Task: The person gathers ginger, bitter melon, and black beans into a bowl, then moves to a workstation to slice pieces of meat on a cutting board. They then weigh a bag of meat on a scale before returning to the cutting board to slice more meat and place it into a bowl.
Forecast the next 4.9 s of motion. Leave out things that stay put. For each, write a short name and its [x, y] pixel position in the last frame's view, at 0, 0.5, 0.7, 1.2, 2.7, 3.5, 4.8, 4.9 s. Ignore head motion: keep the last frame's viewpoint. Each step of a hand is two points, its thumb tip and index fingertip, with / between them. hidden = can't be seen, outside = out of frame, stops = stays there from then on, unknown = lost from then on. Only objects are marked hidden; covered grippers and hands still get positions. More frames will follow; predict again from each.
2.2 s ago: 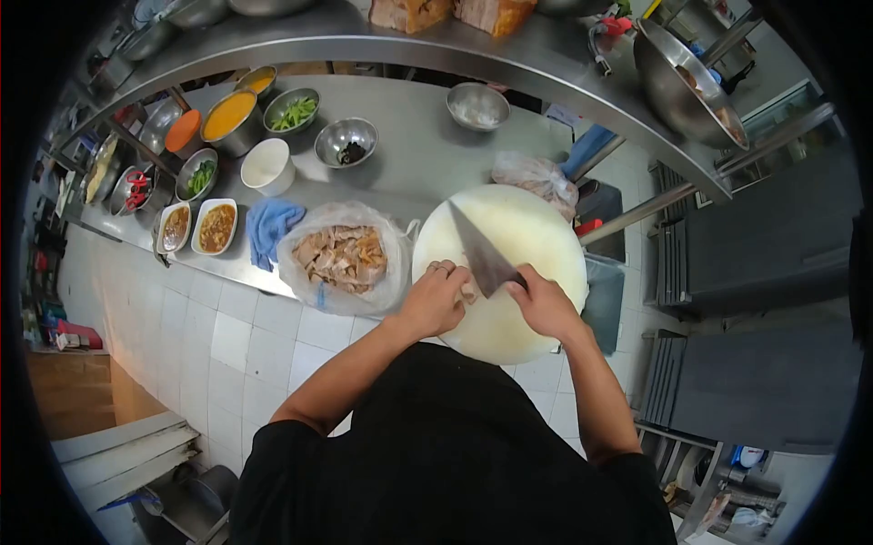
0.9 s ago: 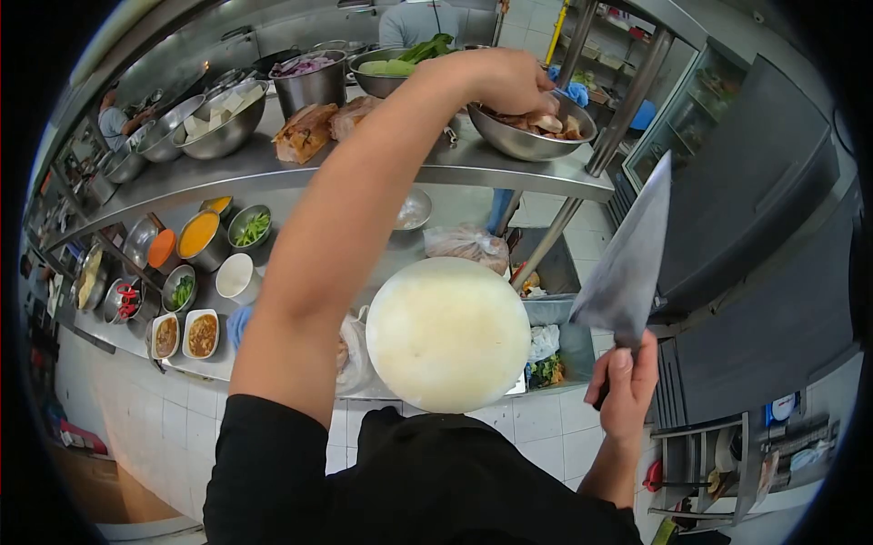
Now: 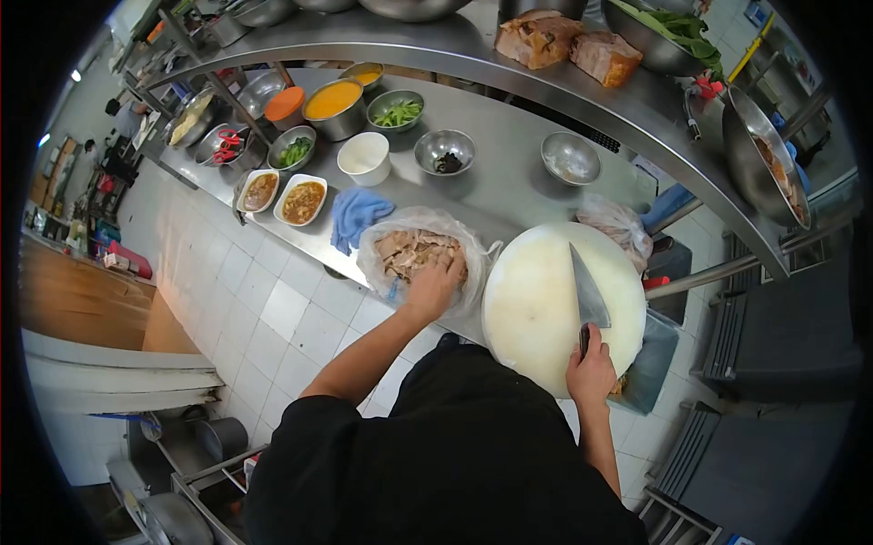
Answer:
kitchen knife with dark handle: [589, 297] [589, 297] [588, 297] [589, 299] [578, 307] [596, 336] [610, 321] [594, 310]
clear plastic bag of cooked meat: [417, 258] [417, 258] [427, 267] [427, 247] [437, 258] stops
piece of cooked pork: hidden hidden hidden hidden [555, 316] [579, 307] [788, 166] hidden
left hand: [452, 284]/[460, 256] [442, 271]/[443, 249] [434, 239]/[437, 220] [436, 257]/[434, 234] [545, 321]/[552, 306] [574, 337]/[588, 290] [802, 162]/[805, 122] [797, 181]/[803, 137]
right hand: [577, 350]/[593, 325] [578, 349]/[593, 324] [578, 349]/[593, 324] [578, 350]/[593, 326] [590, 337]/[601, 336] [600, 357]/[596, 364] [600, 369]/[615, 345] [582, 359]/[594, 332]

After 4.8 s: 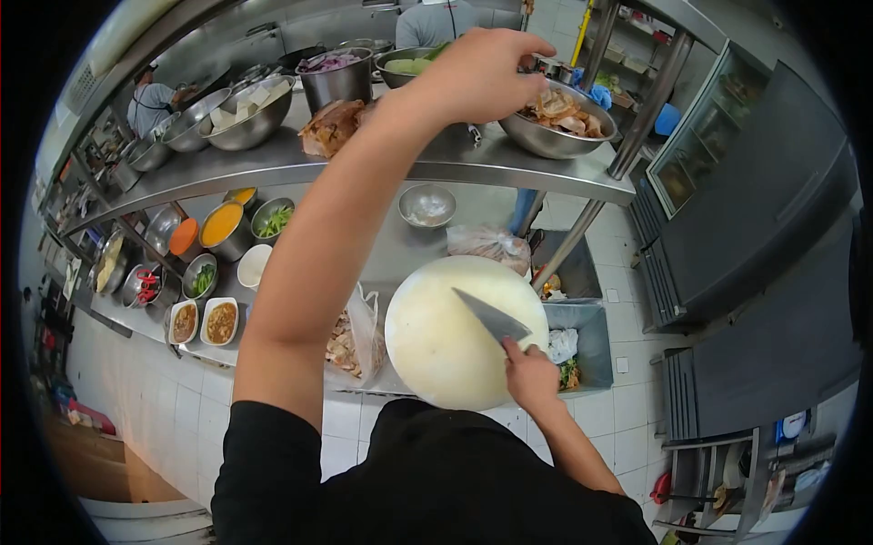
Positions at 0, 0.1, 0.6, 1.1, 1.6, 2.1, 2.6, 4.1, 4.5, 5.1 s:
kitchen knife with dark handle: [496, 322] [482, 320] [476, 321] [477, 320] [477, 318] [477, 316] [476, 316] [467, 338] [449, 330] [504, 344]
left hand: [551, 90]/[550, 55] [567, 108]/[567, 68] [550, 102]/[555, 78] [599, 63]/[578, 51] [297, 301]/[300, 298] [352, 335]/[344, 314] [323, 318]/[322, 300] [436, 358]/[434, 338] [435, 361]/[434, 346] [424, 360]/[436, 323]
right hand: [508, 365]/[511, 339] [492, 365]/[491, 338] [488, 367]/[487, 338] [486, 366]/[486, 338] [484, 363]/[481, 333] [483, 362]/[481, 332] [484, 363]/[482, 333] [483, 365]/[482, 346] [466, 350]/[476, 342] [512, 363]/[512, 370]

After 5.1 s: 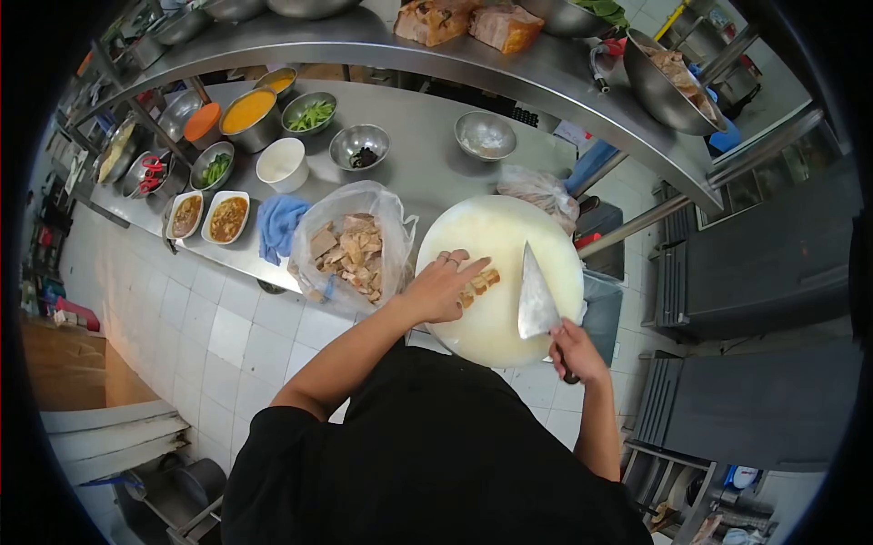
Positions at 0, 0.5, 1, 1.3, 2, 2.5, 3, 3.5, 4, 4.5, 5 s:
kitchen knife with dark handle: [536, 302] [530, 301] [610, 301] [545, 263] hidden hidden [538, 276] stops
clear plastic bag of cooked meat: [352, 247] [352, 247] [352, 247] [352, 247] [367, 222] [384, 229] [383, 215] [378, 229] stops
piece of pork with browned skin: [479, 285] [542, 248] [701, 79] hidden hidden hidden hidden hidden hidden hidden hidden
left hand: [457, 302]/[481, 264] [531, 276]/[560, 227] [709, 80]/[691, 46] [433, 161]/[431, 120] [305, 230]/[313, 220] [335, 280]/[328, 263] [376, 246]/[376, 229] [449, 305]/[454, 287] [494, 373]/[504, 355] [480, 392]/[492, 374] [342, 248]/[320, 236]
right hand: [548, 328]/[544, 335] [550, 334]/[548, 331] [618, 357]/[615, 351] [547, 315]/[558, 292] [407, 172]/[413, 171] [431, 190]/[438, 174] [478, 303]/[488, 283] [493, 361]/[500, 347] [509, 428]/[515, 421] [504, 457]/[502, 458] [505, 435]/[505, 433]

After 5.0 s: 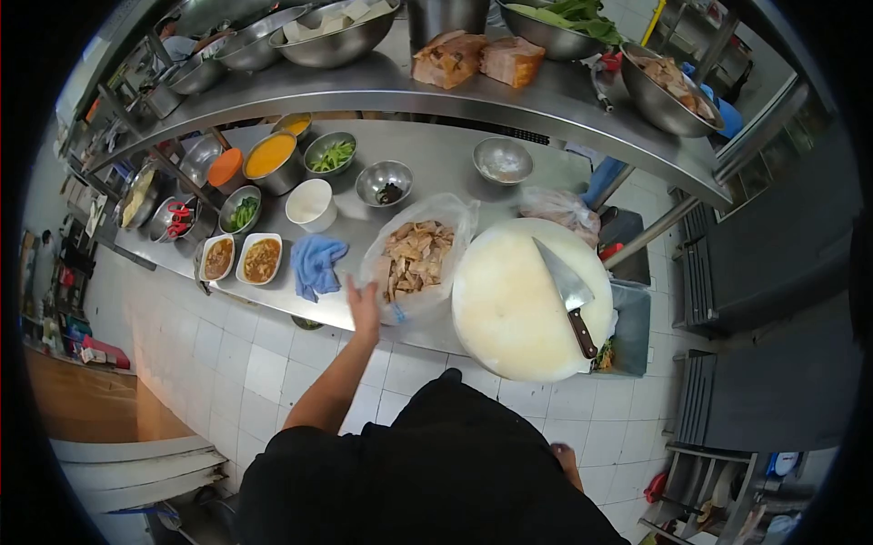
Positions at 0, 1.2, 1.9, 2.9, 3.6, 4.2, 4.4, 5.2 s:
small steel pot: hidden [781, 476] [781, 476] [781, 476] [781, 475] [767, 484] [766, 486] [779, 487]
small steel pot: hidden [773, 478] [773, 478] [773, 478] [773, 478] [763, 488] [760, 494] [785, 494]
left hand: [379, 282]/[356, 272] [603, 420]/[599, 409] [647, 453]/[640, 446] [690, 474]/[685, 470] [751, 489]/[745, 486] [771, 487]/[770, 485] [776, 485]/[773, 484] [783, 492]/[782, 491]
right hand: [549, 449]/[548, 447] outside outside outside [783, 484]/[778, 487] [773, 498]/[772, 498] [771, 499]/[771, 497] [782, 495]/[786, 491]

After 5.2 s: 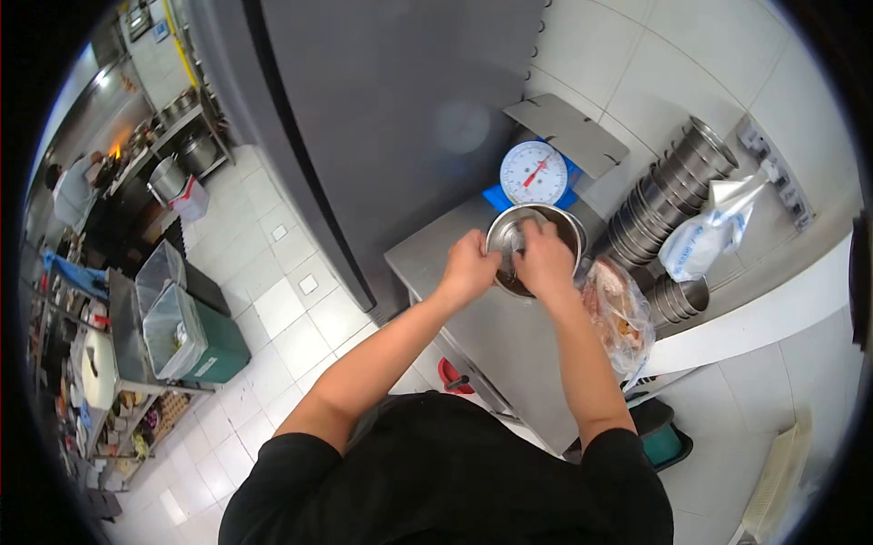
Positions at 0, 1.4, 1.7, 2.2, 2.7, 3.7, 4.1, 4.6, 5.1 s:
small steel pot: [524, 245] [177, 464] [132, 455] [90, 429] [84, 411] stops
slab of pale cooked meat: hidden hidden hidden hidden hidden hidden [68, 369] [83, 381] [87, 381]
left hand: [492, 256]/[483, 257] [180, 481]/[184, 481] [136, 468]/[140, 469] [92, 438]/[95, 438] [84, 418]/[87, 420] [84, 375]/[85, 376] [69, 373]/[68, 370] [83, 382]/[82, 379] [86, 382]/[85, 379]
right hand: [521, 255]/[523, 238] [276, 381]/[280, 381] [204, 371]/[208, 367] [162, 382]/[165, 382] [125, 379]/[128, 375] [92, 375]/[89, 363] [92, 372]/[90, 362] [79, 379]/[80, 374] [79, 375]/[81, 370]

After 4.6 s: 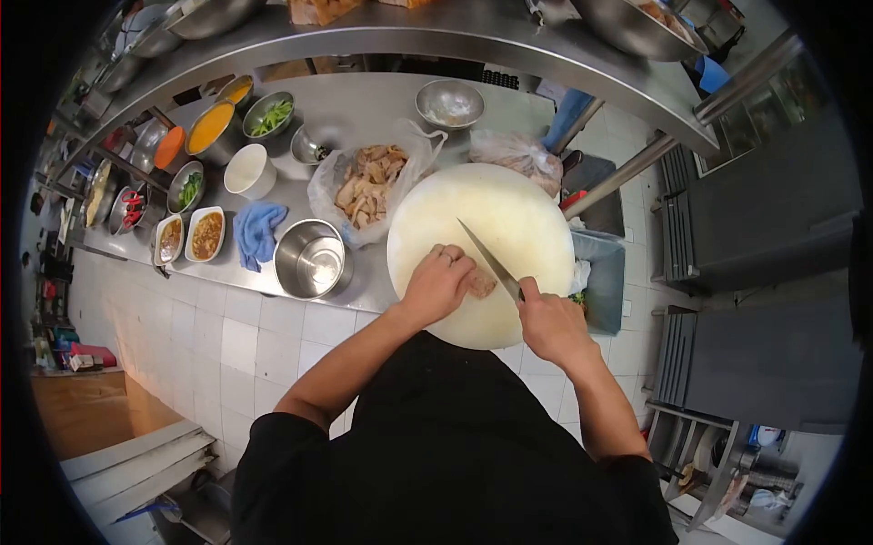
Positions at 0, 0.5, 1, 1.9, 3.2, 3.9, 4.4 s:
kitchen knife with dark handle: [496, 266] [476, 251] [483, 266] [483, 272] [469, 259] [467, 267] [526, 289]
left hand: [466, 278]/[470, 270] [466, 278]/[469, 272] [463, 279]/[468, 273] [463, 282]/[466, 276] [458, 284]/[462, 279] [460, 288]/[461, 286] [471, 286]/[495, 244]
right hand: [523, 307]/[531, 297] [506, 284]/[519, 275] [509, 293]/[523, 285] [514, 298]/[526, 287] [500, 285]/[513, 278] [495, 295]/[508, 284] [538, 315]/[539, 323]

